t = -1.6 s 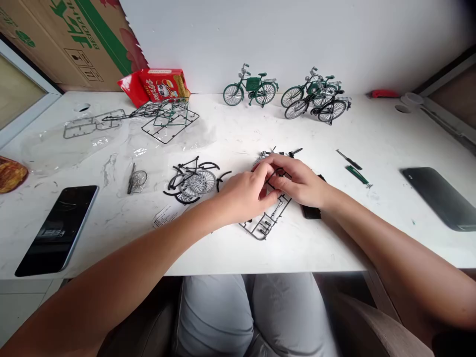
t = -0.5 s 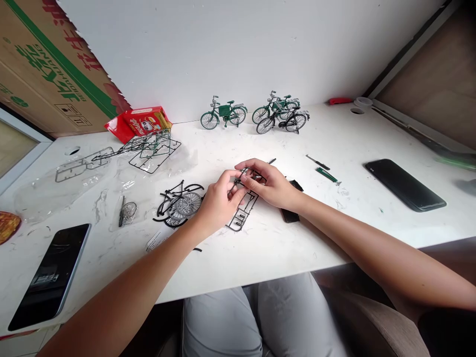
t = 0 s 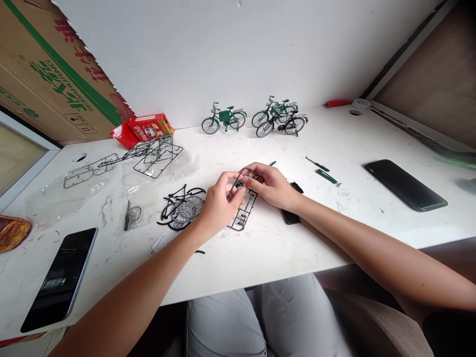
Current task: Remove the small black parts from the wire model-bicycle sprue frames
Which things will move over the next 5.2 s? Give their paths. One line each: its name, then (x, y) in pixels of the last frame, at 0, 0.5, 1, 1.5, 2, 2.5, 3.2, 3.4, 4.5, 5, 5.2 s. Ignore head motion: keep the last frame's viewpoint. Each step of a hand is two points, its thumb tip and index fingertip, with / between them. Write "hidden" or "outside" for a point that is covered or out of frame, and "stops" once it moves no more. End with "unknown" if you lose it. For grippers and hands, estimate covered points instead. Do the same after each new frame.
black plastic sprue frame: (244, 200) (241, 194) (241, 188) (248, 170) (256, 159) (252, 168) (248, 174) (246, 177) (250, 173) (254, 186) (253, 187)
left hand: (247, 188)/(242, 180) (246, 183)/(239, 176) (240, 176)/(239, 170) (248, 178)/(243, 174) (236, 169)/(242, 171) (250, 191)/(252, 190) (254, 199)/(249, 201) (253, 201)/(246, 202) (243, 197)/(244, 205) (259, 219)/(250, 216) (260, 219)/(252, 216)
right hand: (242, 179)/(240, 178) (247, 172)/(248, 173) (253, 164)/(250, 171) (266, 150)/(261, 155) (263, 152)/(270, 166) (258, 160)/(261, 172) (256, 165)/(254, 168) (254, 167)/(252, 169) (257, 167)/(261, 178) (256, 177)/(258, 181) (254, 178)/(257, 182)

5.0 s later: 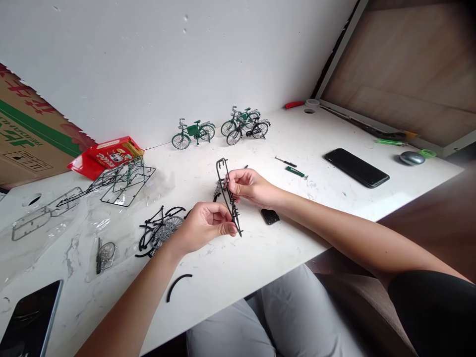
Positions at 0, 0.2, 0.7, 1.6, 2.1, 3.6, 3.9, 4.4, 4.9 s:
black plastic sprue frame: (228, 195) (229, 196) (224, 181) (224, 172) (223, 178) (230, 179) (228, 176) (223, 171) (216, 175)
left hand: (239, 227)/(231, 225) (240, 226)/(234, 224) (231, 205)/(224, 208) (217, 190)/(216, 191) (228, 198)/(231, 202) (236, 208)/(223, 208) (233, 205)/(220, 206) (206, 182)/(218, 188) (179, 167)/(196, 179)
right hand: (227, 187)/(233, 190) (226, 188)/(232, 190) (231, 167)/(235, 176) (232, 161)/(239, 166) (231, 164)/(234, 170) (229, 170)/(238, 172) (230, 169)/(239, 173) (231, 164)/(239, 168) (224, 183)/(234, 176)

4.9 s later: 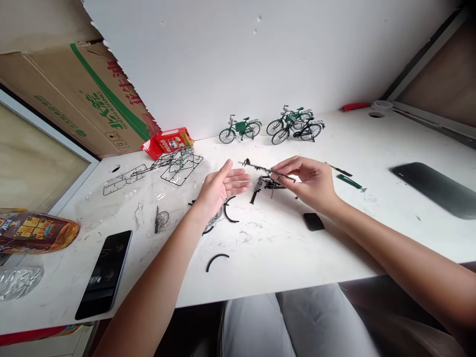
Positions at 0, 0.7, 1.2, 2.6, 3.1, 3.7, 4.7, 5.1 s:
black plastic sprue frame: (268, 171) (257, 185) (261, 194) (268, 198) (269, 199) (268, 196) (269, 193) (271, 187)
left hand: (234, 159)/(243, 173) (249, 178)/(248, 175) (253, 177)/(253, 179) (255, 180)/(253, 185) (258, 185)/(252, 193) (253, 178)/(255, 187) (259, 178)/(253, 185) (248, 172)/(248, 172)
right hand: (275, 179)/(285, 175) (273, 177)/(271, 178) (267, 184)/(266, 182) (269, 188)/(275, 188) (270, 183)/(271, 188) (271, 182)/(273, 186) (269, 182)/(271, 182) (276, 171)/(277, 176)

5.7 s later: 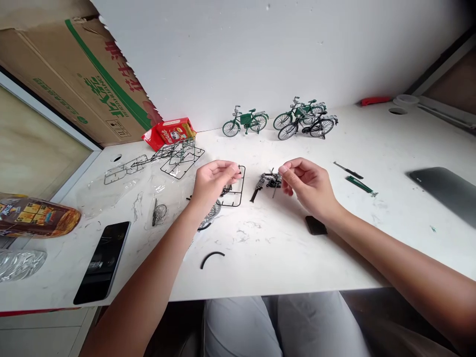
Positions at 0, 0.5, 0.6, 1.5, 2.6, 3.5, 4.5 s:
black plastic sprue frame: (225, 185) (235, 185) (236, 186) (240, 185) (279, 240) (269, 239) (272, 242)
left hand: (238, 166)/(237, 168) (237, 184)/(230, 165) (234, 182)/(232, 164) (245, 178)/(235, 162) (302, 240)/(290, 230) (291, 229)/(284, 210) (307, 241)/(287, 208)
right hand: (280, 169)/(282, 174) (302, 152)/(303, 159) (302, 153)/(303, 160) (296, 159)/(294, 164) (304, 227)/(301, 220) (286, 227)/(285, 204) (295, 224)/(293, 192)

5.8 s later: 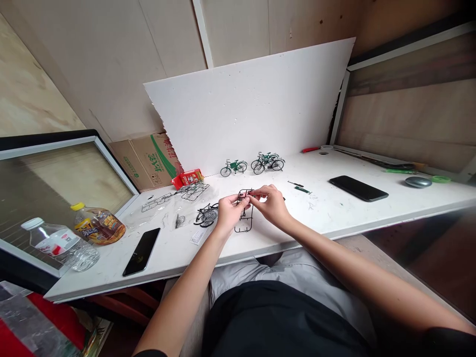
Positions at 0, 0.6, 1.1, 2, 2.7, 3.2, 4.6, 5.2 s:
left hand: (253, 197)/(249, 195) (249, 196)/(242, 192) (251, 197)/(245, 191) (246, 197)/(238, 194) (250, 198)/(245, 193) (249, 198)/(240, 191) (248, 197)/(243, 191) (249, 197)/(244, 192)
right hand: (248, 196)/(248, 196) (248, 194)/(245, 198) (247, 194)/(247, 197) (248, 197)/(245, 195) (248, 196)/(246, 195) (248, 197)/(246, 197) (246, 198)/(250, 210) (247, 197)/(252, 210)

